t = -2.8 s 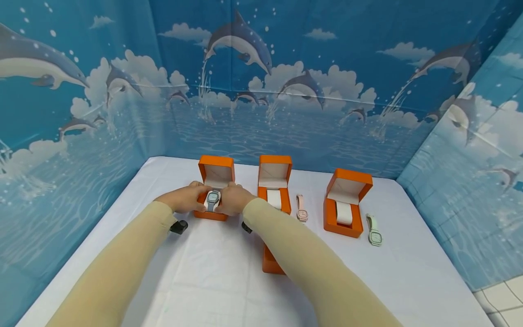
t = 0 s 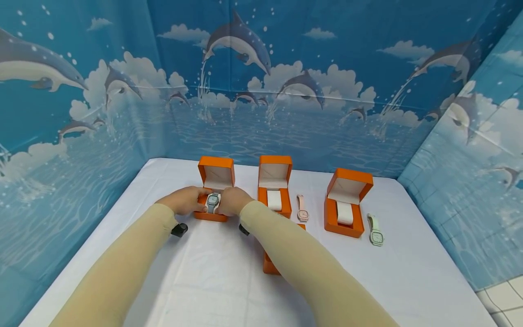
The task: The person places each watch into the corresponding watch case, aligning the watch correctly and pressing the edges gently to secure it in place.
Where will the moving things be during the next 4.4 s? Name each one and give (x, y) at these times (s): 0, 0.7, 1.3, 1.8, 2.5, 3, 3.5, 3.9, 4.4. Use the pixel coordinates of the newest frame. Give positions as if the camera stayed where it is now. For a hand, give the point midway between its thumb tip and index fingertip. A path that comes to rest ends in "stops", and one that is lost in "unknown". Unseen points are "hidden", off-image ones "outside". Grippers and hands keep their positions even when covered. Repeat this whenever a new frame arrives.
left hand: (219, 201) (219, 201) (219, 201) (213, 195) (212, 156) (212, 159) (211, 161) (210, 164) (210, 167)
right hand: (228, 211) (228, 211) (229, 208) (235, 202) (235, 159) (235, 161) (234, 163) (233, 166) (233, 169)

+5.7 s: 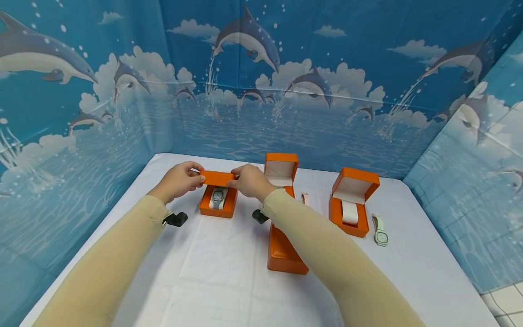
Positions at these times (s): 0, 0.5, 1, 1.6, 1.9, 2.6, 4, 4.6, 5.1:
pink watch: (306, 199) (306, 199) (306, 199) (306, 199) (306, 199) (306, 199) (306, 199) (325, 210) (324, 208)
left hand: (213, 174) (212, 179) (211, 183) (210, 194) (209, 199) (217, 190) (276, 193) (284, 195) (286, 195)
right hand: (236, 178) (235, 183) (235, 187) (236, 197) (237, 201) (262, 181) (317, 206) (315, 212) (314, 213)

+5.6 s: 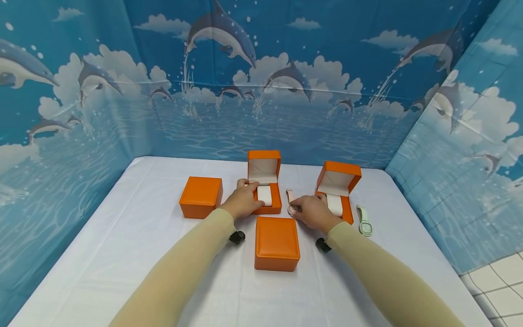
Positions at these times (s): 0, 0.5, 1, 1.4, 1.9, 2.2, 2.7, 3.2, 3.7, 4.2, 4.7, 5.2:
pink watch: (292, 209) (291, 209) (291, 209) (291, 209) (292, 208) (291, 207) (294, 206) (294, 203) (294, 202) (293, 199) (292, 195) (289, 192)
right hand: (298, 210) (298, 211) (298, 211) (299, 210) (298, 210) (298, 210) (300, 207) (300, 205) (300, 204) (300, 203) (299, 197) (295, 195)

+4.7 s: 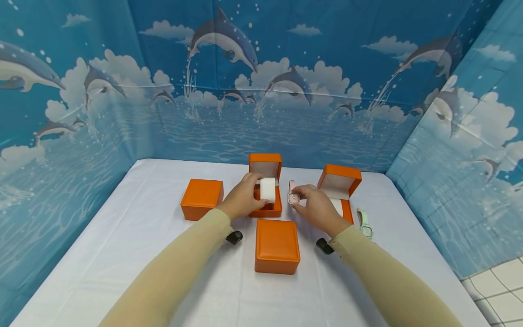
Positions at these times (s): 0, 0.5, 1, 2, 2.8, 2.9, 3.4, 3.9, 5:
pink watch: (293, 197) (290, 195) (287, 193) (285, 190) (284, 188) (283, 188) stops
right hand: (299, 199) (295, 198) (294, 195) (291, 191) (290, 189) (290, 190) (287, 189) stops

